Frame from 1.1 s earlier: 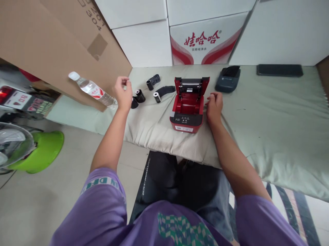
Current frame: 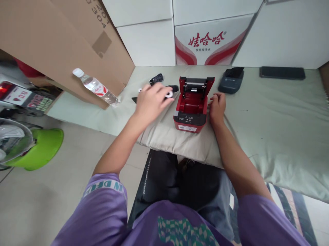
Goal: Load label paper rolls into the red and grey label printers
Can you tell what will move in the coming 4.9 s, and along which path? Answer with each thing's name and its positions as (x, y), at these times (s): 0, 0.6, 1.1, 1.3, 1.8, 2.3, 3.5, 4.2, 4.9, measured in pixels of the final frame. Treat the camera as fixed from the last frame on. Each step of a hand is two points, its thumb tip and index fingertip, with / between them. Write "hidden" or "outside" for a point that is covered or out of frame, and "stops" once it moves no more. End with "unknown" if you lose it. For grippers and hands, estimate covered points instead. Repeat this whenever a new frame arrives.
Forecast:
black label paper roll: (168, 94) (184, 103) (195, 108) (195, 108) (194, 109) (194, 109) hidden hidden hidden
left hand: (171, 99)/(172, 91) (192, 107)/(199, 103) (192, 109)/(194, 109) (191, 109)/(195, 108) (184, 104)/(196, 101) (185, 114)/(188, 116) (181, 105)/(184, 95) (177, 110)/(180, 94) (178, 110)/(180, 93)
right hand: (215, 92)/(213, 95) (214, 92)/(211, 95) (213, 92)/(211, 95) (213, 92)/(211, 95) (213, 91)/(210, 93) (211, 94)/(205, 87) (202, 103)/(200, 93) (209, 98)/(206, 92) (209, 98)/(204, 93)

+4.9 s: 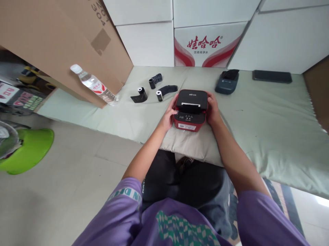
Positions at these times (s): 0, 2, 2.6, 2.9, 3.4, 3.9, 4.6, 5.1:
red label printer: (191, 111) (187, 115) (192, 102) (194, 101) (194, 102) (191, 108) (192, 108) (193, 110)
black label paper roll: hidden (145, 76) (145, 98) (144, 99) (142, 101) (144, 100) stops
left hand: (178, 108)/(180, 93) (179, 103)/(181, 98) (179, 101)/(181, 96) (179, 103)/(181, 96) (179, 102)/(181, 96) (179, 102)/(182, 96) (179, 102)/(182, 96) (148, 101)/(151, 95)
right hand: (208, 97)/(203, 93) (140, 87)/(137, 77) (141, 101)/(145, 97) (142, 103)/(144, 96) (132, 97)/(142, 89) (210, 94)/(216, 76) (214, 105)/(212, 101) (216, 101)/(214, 101)

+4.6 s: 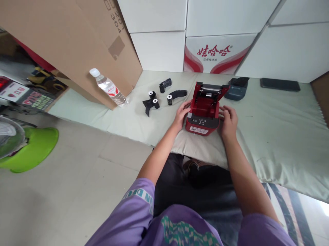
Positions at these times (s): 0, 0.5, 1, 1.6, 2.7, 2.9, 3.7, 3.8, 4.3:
black label paper roll: (155, 104) (157, 104) (159, 101) (214, 98) (202, 109) (204, 109) (214, 109) (211, 108) (207, 105)
left hand: (191, 107)/(193, 101) (158, 105)/(161, 99) (158, 103)/(162, 100) (204, 105)/(208, 98) (195, 111)/(198, 108) (196, 111)/(198, 108) (202, 114)/(203, 105) (202, 115)/(204, 107) (202, 109)/(205, 104)
right hand: (224, 110)/(222, 107) (227, 108)/(223, 107) (228, 107)/(225, 107) (227, 107)/(224, 107) (226, 106)/(222, 108) (227, 106)/(222, 108) (214, 114)/(211, 110) (212, 113)/(209, 111) (209, 116)/(211, 108)

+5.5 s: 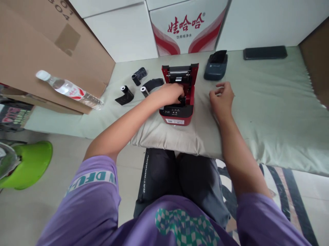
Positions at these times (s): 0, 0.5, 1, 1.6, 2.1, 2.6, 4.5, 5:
red label printer: (178, 104) (178, 104) (178, 104) (178, 104) (178, 104) (178, 104) (176, 105) (182, 81)
black label paper roll: (182, 99) (177, 97) (170, 93) (179, 101) (178, 100) (177, 103) hidden hidden
left hand: (178, 102)/(182, 100) (177, 101)/(181, 95) (170, 95)/(171, 90) (177, 104)/(180, 100) (179, 103)/(180, 103) (171, 103)/(173, 105) (164, 100)/(169, 100) unknown
right hand: (212, 91)/(214, 86) (208, 94)/(209, 89) (206, 93)/(207, 89) (205, 95)/(206, 90) (197, 92)/(194, 92) (184, 99)/(177, 104) (183, 104)/(187, 89) unknown

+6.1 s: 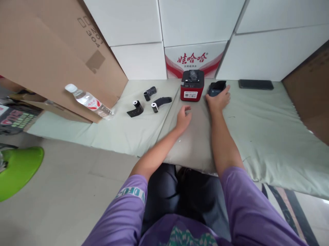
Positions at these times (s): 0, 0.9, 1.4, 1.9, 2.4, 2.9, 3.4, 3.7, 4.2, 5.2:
grey label printer: (216, 90) (187, 118) stops
left hand: (190, 113)/(191, 108) (177, 114)/(182, 111) (177, 116)/(183, 109) (178, 117)/(183, 104) (179, 117)/(184, 105) (180, 116)/(184, 106) (180, 115)/(185, 106) (180, 116)/(185, 106) (181, 113)/(183, 106) (181, 113)/(184, 107)
right hand: (207, 99)/(227, 88) (187, 120)/(194, 101) (193, 122)/(197, 100) (194, 122)/(199, 98) (194, 122)/(199, 98) (195, 121)/(199, 98) (198, 119)/(197, 100) (198, 118)/(196, 100) (197, 104)/(196, 107) (195, 112)/(193, 110)

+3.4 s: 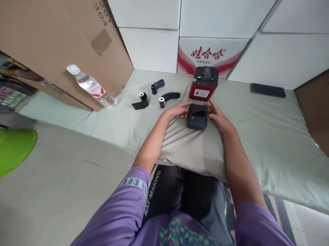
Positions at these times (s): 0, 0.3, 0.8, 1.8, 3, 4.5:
black label paper roll: hidden hidden (197, 111) (197, 109) (199, 95) (189, 101)
left hand: (188, 113)/(193, 104) (187, 114)/(193, 104) (189, 111)/(191, 103) (189, 111)/(192, 105) (184, 96)/(188, 97) (191, 106)/(193, 96)
right hand: (206, 119)/(206, 98) (206, 118)/(205, 99) (207, 103)/(205, 106) (203, 111)/(201, 109) (201, 103)/(199, 93) (194, 104)/(195, 99)

